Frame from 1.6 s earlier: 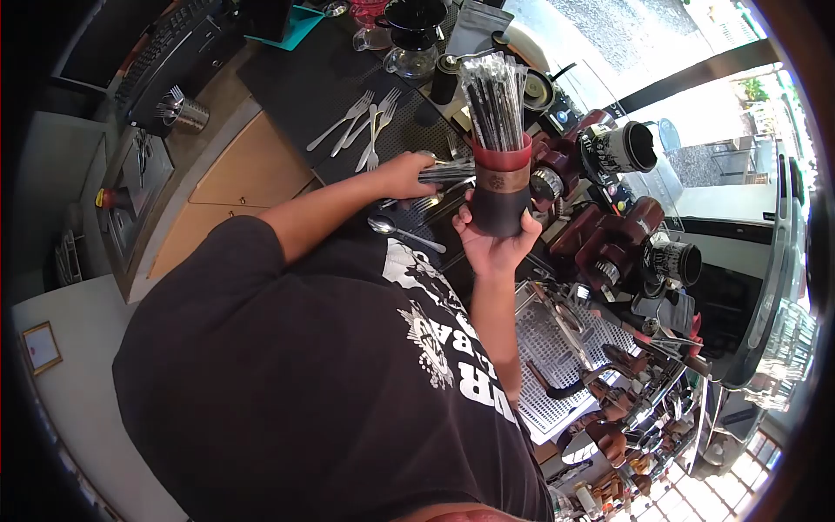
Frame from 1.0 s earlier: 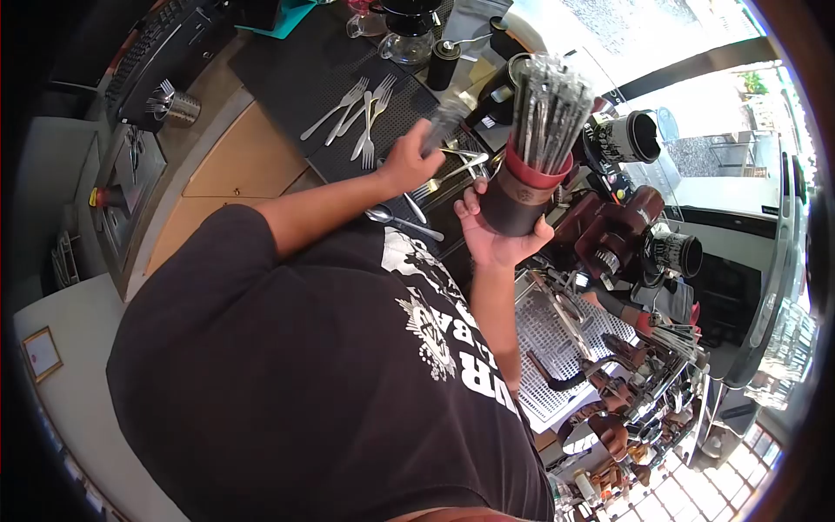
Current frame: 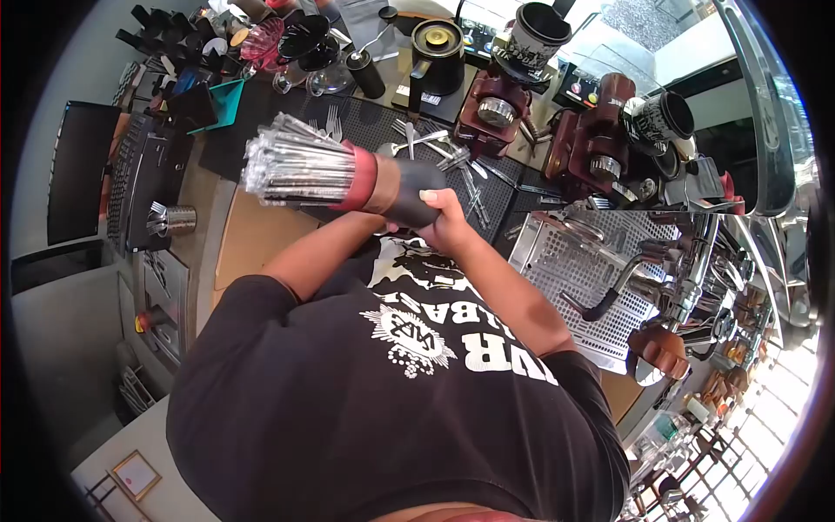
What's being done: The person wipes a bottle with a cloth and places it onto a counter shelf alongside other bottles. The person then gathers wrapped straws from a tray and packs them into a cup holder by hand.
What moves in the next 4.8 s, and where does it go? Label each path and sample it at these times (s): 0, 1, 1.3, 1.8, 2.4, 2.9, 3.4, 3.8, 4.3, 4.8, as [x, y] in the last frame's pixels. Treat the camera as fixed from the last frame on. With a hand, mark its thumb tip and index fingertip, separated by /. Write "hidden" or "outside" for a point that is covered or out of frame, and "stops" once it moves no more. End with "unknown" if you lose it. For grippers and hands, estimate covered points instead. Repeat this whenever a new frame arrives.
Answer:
red and black cup holder with straws: [389, 187] [374, 213] [377, 208] [383, 201] [377, 205] [379, 206] [405, 198] [401, 197] [405, 196] [436, 193]
bunch of wrapped straws: hidden [471, 201] [475, 192] [492, 194] [491, 200] [494, 200] [498, 185] [501, 185] [497, 188] [441, 134]
left hand: [420, 192]/[431, 175] [461, 220]/[450, 201] [450, 208]/[455, 193] [458, 206]/[475, 181] [456, 211]/[471, 189] [458, 213]/[473, 188] [465, 198]/[476, 172] [467, 195]/[484, 167] [469, 201]/[472, 174] [433, 162]/[430, 149]
right hand: [427, 196]/[387, 187] [412, 216]/[384, 193] [412, 214]/[385, 191] [418, 211]/[387, 187] [410, 215]/[385, 181] [413, 211]/[387, 181] [445, 202]/[394, 183] [444, 198]/[393, 184] [447, 196]/[399, 182] [468, 191]/[397, 160]

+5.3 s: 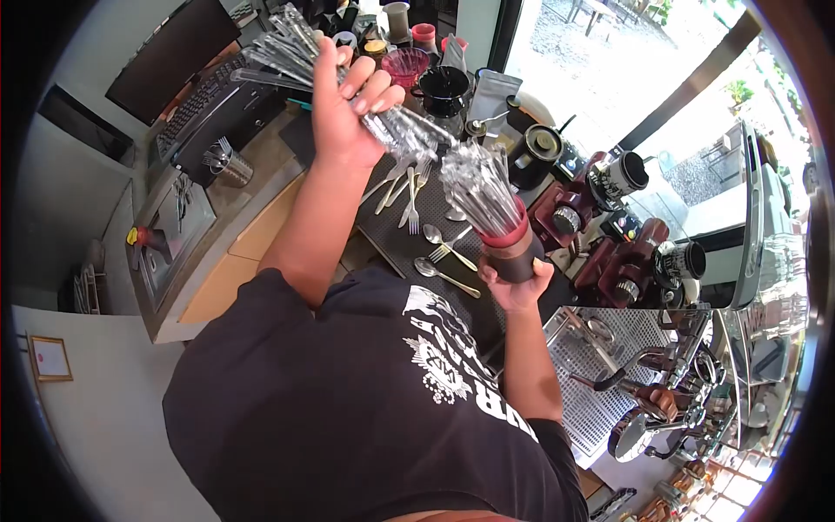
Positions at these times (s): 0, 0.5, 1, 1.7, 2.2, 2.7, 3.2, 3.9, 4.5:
red and black cup holder with straws: [511, 245] [496, 227] [495, 225] [505, 220] [508, 221] [507, 220] [509, 222] stops
bunch of wrapped straws: [350, 94] [395, 131] [419, 131] [449, 124] [447, 126] [442, 132] [454, 133] [450, 138] [457, 128]
left hand: [325, 44]/[344, 65] [422, 106]/[428, 136] [458, 120]/[449, 127] [474, 117]/[479, 135] [487, 129]/[485, 127] [480, 147]/[469, 120] [496, 156]/[443, 101] [434, 94]/[420, 85] [415, 65]/[437, 67]
right hand: [541, 262]/[497, 230] [512, 254]/[499, 230] [505, 253]/[513, 224] [507, 247]/[523, 223] [512, 252]/[526, 223] [508, 250]/[525, 222] [502, 252]/[533, 225] [507, 253]/[532, 225] [512, 251]/[535, 224]

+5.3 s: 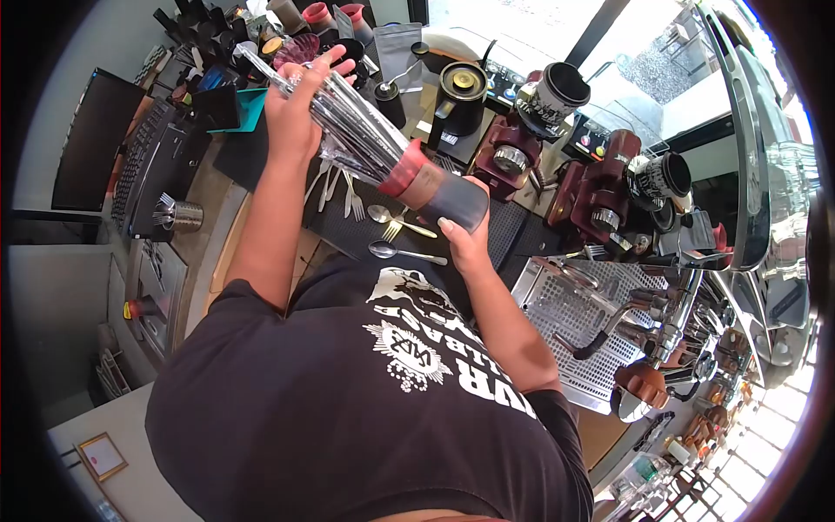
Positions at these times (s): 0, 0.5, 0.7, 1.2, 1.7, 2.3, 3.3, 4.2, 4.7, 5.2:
red and black cup holder with straws: [436, 189] [442, 185] [444, 184] [437, 186] [442, 184] [444, 184] [419, 191] [425, 189] [375, 251] [360, 260]
bunch of wrapped straws: [342, 120] [347, 125] [349, 127] [346, 125] [353, 125] [356, 121] [333, 153] [357, 103] [384, 157] [370, 173]
left hand: [322, 64]/[311, 66] [316, 77]/[330, 87] [299, 87]/[333, 90] [262, 101]/[299, 64] [261, 114]/[302, 68] [282, 88]/[303, 71] [279, 100]/[320, 99] [385, 119]/[391, 108] [391, 178]/[402, 181] [373, 195]/[405, 190]
right hand: [441, 224]/[461, 179] [461, 210]/[450, 182] [462, 209]/[449, 182] [456, 211]/[441, 185] [462, 209]/[442, 184] [467, 206]/[441, 187] [436, 219]/[442, 185] [409, 225]/[465, 182] [441, 189]/[437, 180] [350, 108]/[351, 112]

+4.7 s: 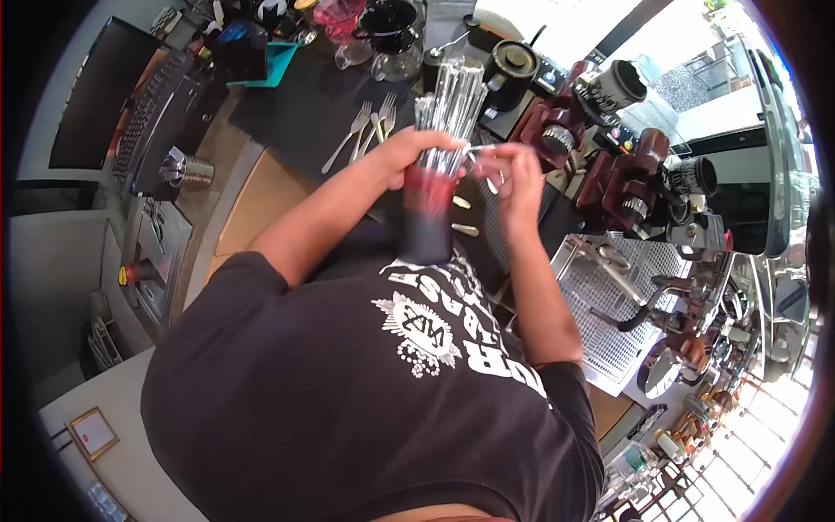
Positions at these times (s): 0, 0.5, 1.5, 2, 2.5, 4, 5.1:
red and black cup holder with straws: [428, 213] [413, 221] [406, 217] [323, 238] [297, 328] [513, 494] [622, 470]
bunch of wrapped straws: [447, 117] [436, 131] [435, 153] [377, 206] [344, 334] [549, 486] [607, 465]
left hand: [454, 139]/[461, 144] [440, 153]/[466, 154] [419, 132]/[464, 156] [327, 217]/[370, 247] [299, 333]/[339, 345] [556, 493]/[573, 483] [619, 475]/[610, 459]
right hand: [510, 156]/[498, 147] [426, 62]/[420, 68] [402, 117]/[421, 120] [381, 168]/[392, 163] [358, 320]/[371, 308] [497, 490]/[513, 493] [633, 474]/[635, 460]

